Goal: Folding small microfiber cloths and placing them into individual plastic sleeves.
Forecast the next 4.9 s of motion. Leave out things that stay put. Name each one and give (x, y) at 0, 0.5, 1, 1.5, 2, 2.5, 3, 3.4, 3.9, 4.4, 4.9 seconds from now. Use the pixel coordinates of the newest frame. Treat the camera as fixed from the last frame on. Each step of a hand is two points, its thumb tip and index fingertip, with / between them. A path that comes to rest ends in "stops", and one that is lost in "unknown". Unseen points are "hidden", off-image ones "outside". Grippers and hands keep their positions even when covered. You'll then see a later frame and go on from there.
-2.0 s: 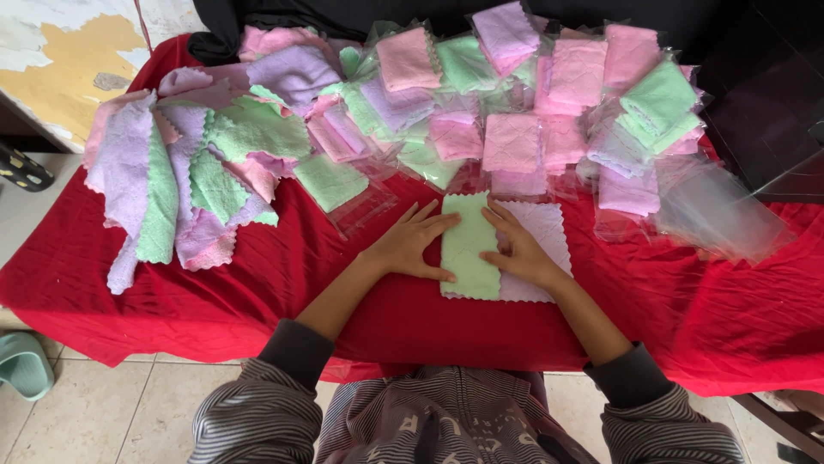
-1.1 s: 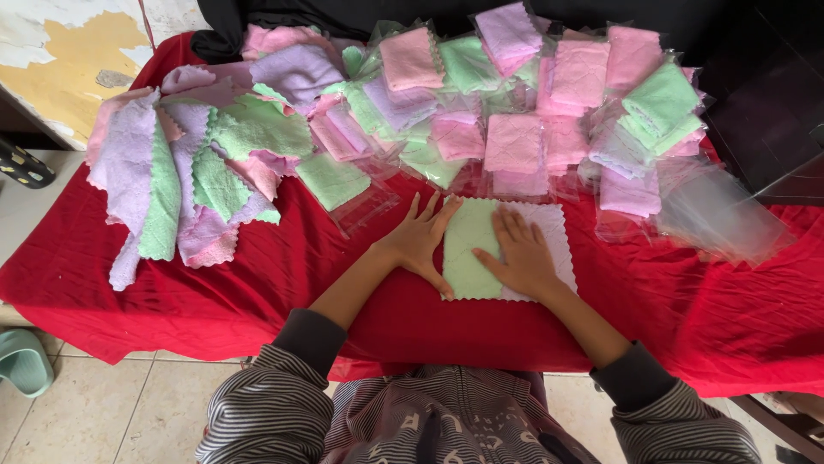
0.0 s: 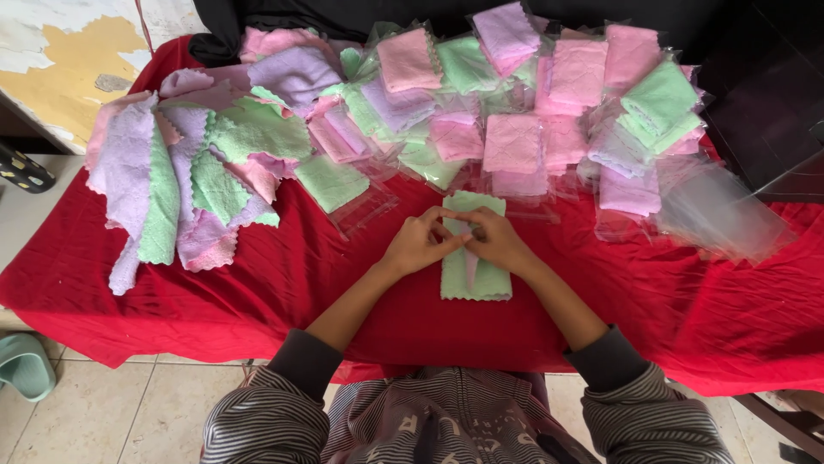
left hand: (466, 239)/(457, 217) (454, 248)/(451, 232) (468, 288)/(470, 228) (458, 315)/(473, 232) (439, 260)/(469, 254) (458, 256)/(469, 243) (458, 278)/(462, 273) (457, 239)/(440, 218) (470, 272)/(478, 248) (454, 271)/(463, 235) (456, 236)/(450, 210)
right hand: (463, 237)/(454, 214) (476, 225)/(464, 210) (465, 260)/(471, 219) (508, 297)/(491, 259) (506, 271)/(488, 252) (504, 269)/(494, 240) (492, 287)/(484, 269) (488, 246)/(496, 250) (491, 245)/(509, 220) (476, 271)/(476, 226) (488, 238)/(502, 215)

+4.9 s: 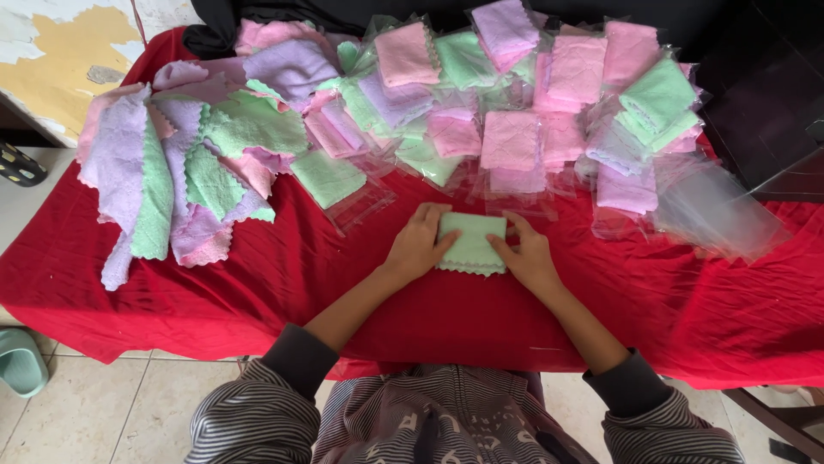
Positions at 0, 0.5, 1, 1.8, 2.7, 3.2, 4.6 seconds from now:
clear plastic sleeve: hidden hidden (711, 202) (524, 160) (481, 212) (467, 188) (434, 174)
left hand: (457, 233)/(451, 208) (464, 251)/(472, 227) (464, 248)/(473, 220) (484, 215)/(468, 179) (441, 198)/(437, 167) (432, 188)/(419, 156) (437, 186)/(439, 174)
right hand: (489, 236)/(504, 213) (501, 252)/(503, 222) (709, 215)/(714, 216) (542, 187)/(534, 185) (521, 204)/(520, 197) (520, 201)/(517, 197) (472, 249)/(479, 216)

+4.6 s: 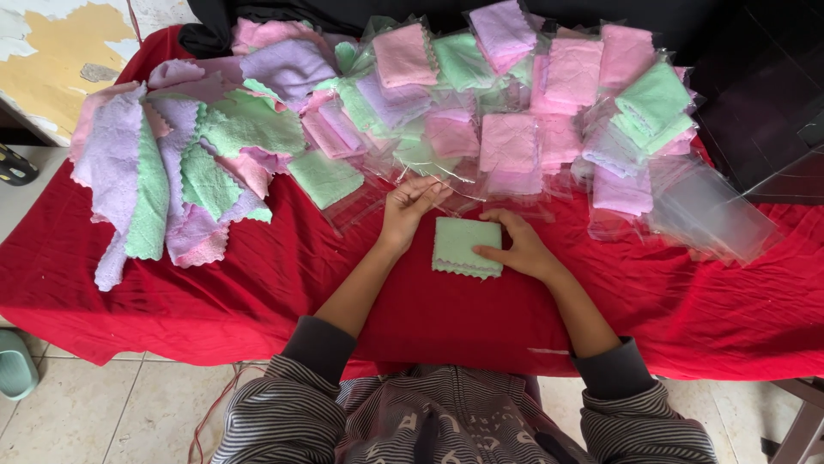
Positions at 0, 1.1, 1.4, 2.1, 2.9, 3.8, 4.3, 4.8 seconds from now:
green and lilac microfiber cloth: (467, 246) (511, 213) (499, 219) (499, 221) (483, 227) (463, 188) (459, 180) (460, 187)
clear plastic sleeve: (435, 174) (424, 171) (428, 167) (430, 169) (443, 159) (449, 172) (456, 180) (464, 200)
left hand: (437, 186)/(440, 174) (429, 181)/(430, 171) (440, 188)/(443, 178) (446, 193)/(449, 182) (469, 226)/(471, 191) (465, 211)/(461, 182) (474, 224)/(479, 201) (466, 212)/(478, 205)
right hand: (473, 249)/(479, 216) (532, 195)/(536, 194) (516, 203)/(515, 195) (515, 205)/(512, 194) (492, 205)/(491, 203) (488, 214)/(484, 213) (504, 214)/(489, 206) (501, 223)/(500, 187)

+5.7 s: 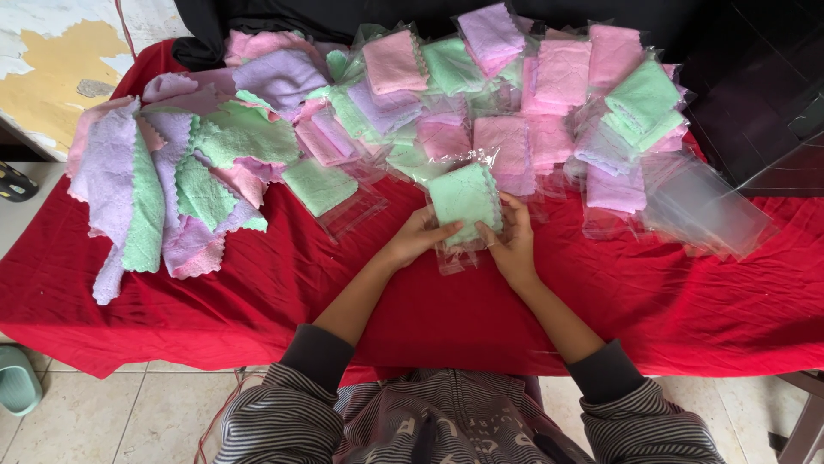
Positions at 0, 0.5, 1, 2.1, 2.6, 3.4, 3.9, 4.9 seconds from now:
green and lilac microfiber cloth: (465, 202) (461, 198) (465, 197) (518, 125) (506, 117) stops
clear plastic sleeve: (463, 211) (461, 199) (465, 209) (518, 132) (506, 122) stops
green and lilac microfiber cloth: (278, 79) (278, 79) (278, 79) (278, 79) (278, 79) (264, 72) (294, 114) (457, 260)
left hand: (463, 222)/(466, 208) (460, 215)/(453, 193) (471, 229)/(469, 205) (430, 187)/(428, 172) (322, 146)/(313, 132) (275, 99)/(268, 86) (280, 62)/(286, 64) (412, 255)/(449, 204)
right hand: (477, 225)/(500, 191) (470, 230)/(493, 188) (477, 228)/(504, 191) (528, 144)/(563, 130) (484, 199)/(496, 180) (466, 253)/(462, 233) (470, 245)/(468, 224) (490, 268)/(495, 251)

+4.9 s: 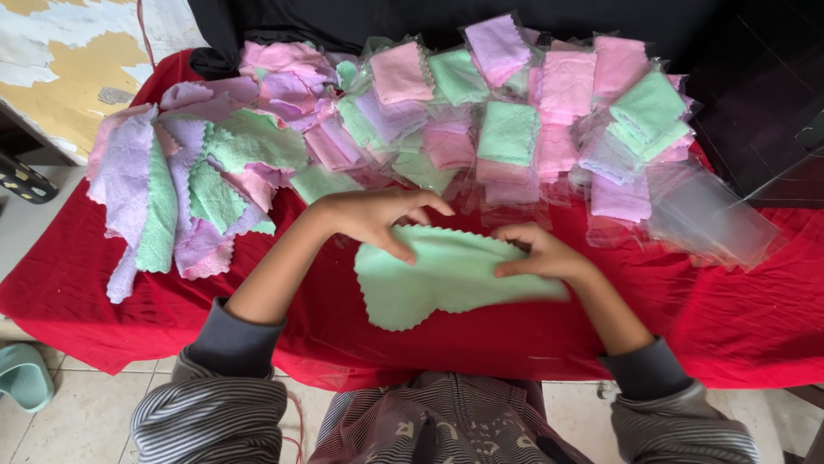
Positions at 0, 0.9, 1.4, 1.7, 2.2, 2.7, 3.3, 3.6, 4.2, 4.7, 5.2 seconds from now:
green and lilac microfiber cloth: (451, 271) (464, 255) (464, 255) (467, 255) (464, 250) (463, 251) (471, 256) (487, 273) (471, 259) stops
left hand: (411, 264)/(448, 214) (385, 213)/(387, 206) (468, 259)/(470, 229) (417, 232)/(414, 204) (456, 271)/(457, 241) (387, 307)/(400, 264) (380, 254)/(389, 245) (383, 214)/(391, 204) (456, 256)/(460, 244) (423, 245)/(415, 211) (432, 264)/(421, 232)
right hand: (489, 278)/(495, 261) (536, 219)/(536, 206) (462, 253)/(462, 220) (518, 236)/(528, 212) (481, 273)/(480, 243) (549, 313)/(542, 273) (592, 279)/(589, 274) (617, 228)/(616, 219) (513, 227)/(512, 220) (522, 245)/(529, 219) (491, 276)/(491, 247)

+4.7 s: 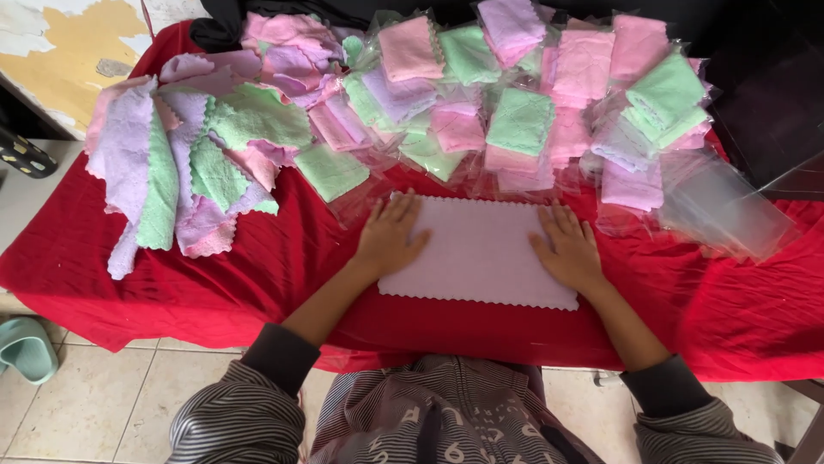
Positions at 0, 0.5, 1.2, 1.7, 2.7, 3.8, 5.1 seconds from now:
green and lilac microfiber cloth: (479, 251) (480, 249) (486, 249) (503, 249) (503, 249) (503, 249) (475, 245)
left hand: (429, 234)/(421, 198) (438, 253)/(428, 220) (425, 247)/(425, 218) (498, 266)/(490, 221) (454, 289)/(448, 193) (450, 330)/(475, 291) (471, 250)/(458, 228)
right hand: (530, 236)/(538, 209) (498, 267)/(498, 238) (478, 245)/(473, 224) (492, 218)/(482, 213) (465, 254)/(451, 250) (479, 220)/(468, 200) (464, 222)/(457, 196)

